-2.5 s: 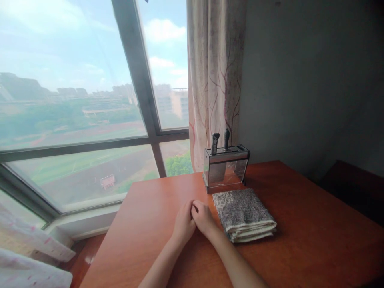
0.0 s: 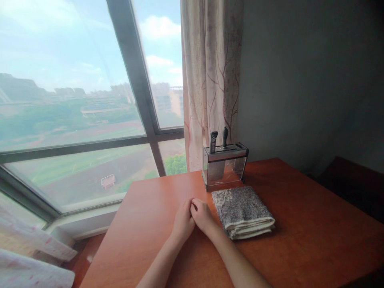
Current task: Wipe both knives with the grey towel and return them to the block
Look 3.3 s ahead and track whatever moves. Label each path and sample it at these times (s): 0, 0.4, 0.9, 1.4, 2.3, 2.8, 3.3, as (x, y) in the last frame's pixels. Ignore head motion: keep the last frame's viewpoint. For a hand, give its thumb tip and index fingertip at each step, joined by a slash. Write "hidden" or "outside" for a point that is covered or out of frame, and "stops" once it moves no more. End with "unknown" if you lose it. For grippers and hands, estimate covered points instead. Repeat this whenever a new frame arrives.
folded grey towel: (242, 211) (242, 211) (242, 211) (242, 211) (242, 211) (235, 213) (174, 227)
right hand: (193, 205)/(189, 210) (193, 205)/(189, 210) (193, 205)/(190, 211) (193, 205)/(190, 211) (210, 194)/(205, 195) (247, 198)/(247, 192) (199, 214)/(198, 202)

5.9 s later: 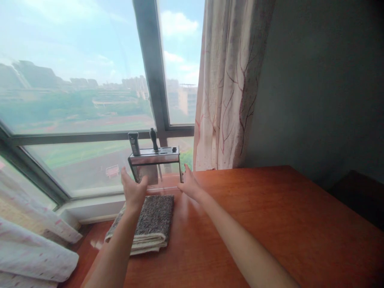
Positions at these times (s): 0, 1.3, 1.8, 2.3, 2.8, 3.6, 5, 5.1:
left hand: (146, 176)/(128, 165) (211, 207)/(213, 202) stops
right hand: (179, 186)/(182, 166) (207, 199)/(206, 210) stops

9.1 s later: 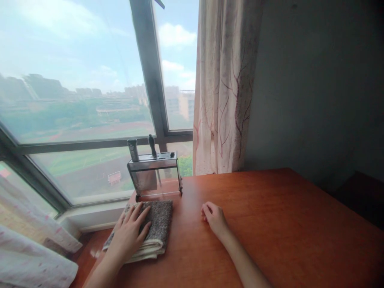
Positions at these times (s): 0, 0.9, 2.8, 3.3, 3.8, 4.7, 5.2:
folded grey towel: (141, 229) (196, 232) (197, 233) (197, 233) (197, 233) (206, 233) (206, 233)
steel and clear knife block: (155, 176) (155, 176) (183, 175) (196, 175) stops
black-handled cleaver: (141, 166) (141, 166) (170, 165) (183, 165) stops
left hand: (147, 221)/(149, 207) (202, 227)/(199, 209) (165, 184)/(163, 170) (179, 185)/(174, 170) (177, 205)/(174, 196) (193, 213)/(194, 205) (190, 210)/(191, 204)
right hand: (204, 204)/(203, 214) (216, 211)/(212, 204) (200, 177)/(201, 169) (213, 177)/(214, 166) (219, 199)/(217, 196) (223, 205)/(221, 206) (224, 201)/(221, 201)

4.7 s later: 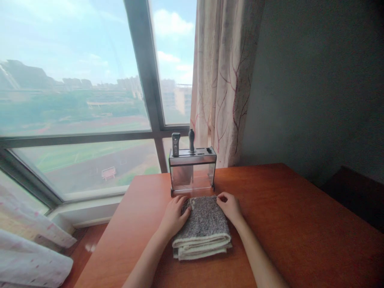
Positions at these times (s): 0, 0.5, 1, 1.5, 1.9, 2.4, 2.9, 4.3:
black-handled cleaver: (179, 160) (179, 160) (179, 160) (179, 160) (179, 160) (179, 160) (179, 160) (180, 151)
left hand: (189, 208)/(190, 200) (186, 204)/(187, 199) (199, 218)/(198, 202) (184, 206)/(185, 198) (178, 203)/(179, 202) (176, 201)/(178, 199) (171, 149)/(168, 143) (181, 137)/(179, 138)
right hand: (218, 199)/(216, 201) (219, 196)/(217, 196) (211, 206)/(212, 195) (217, 201)/(216, 195) (224, 201)/(220, 198) (223, 198)/(219, 200) stops

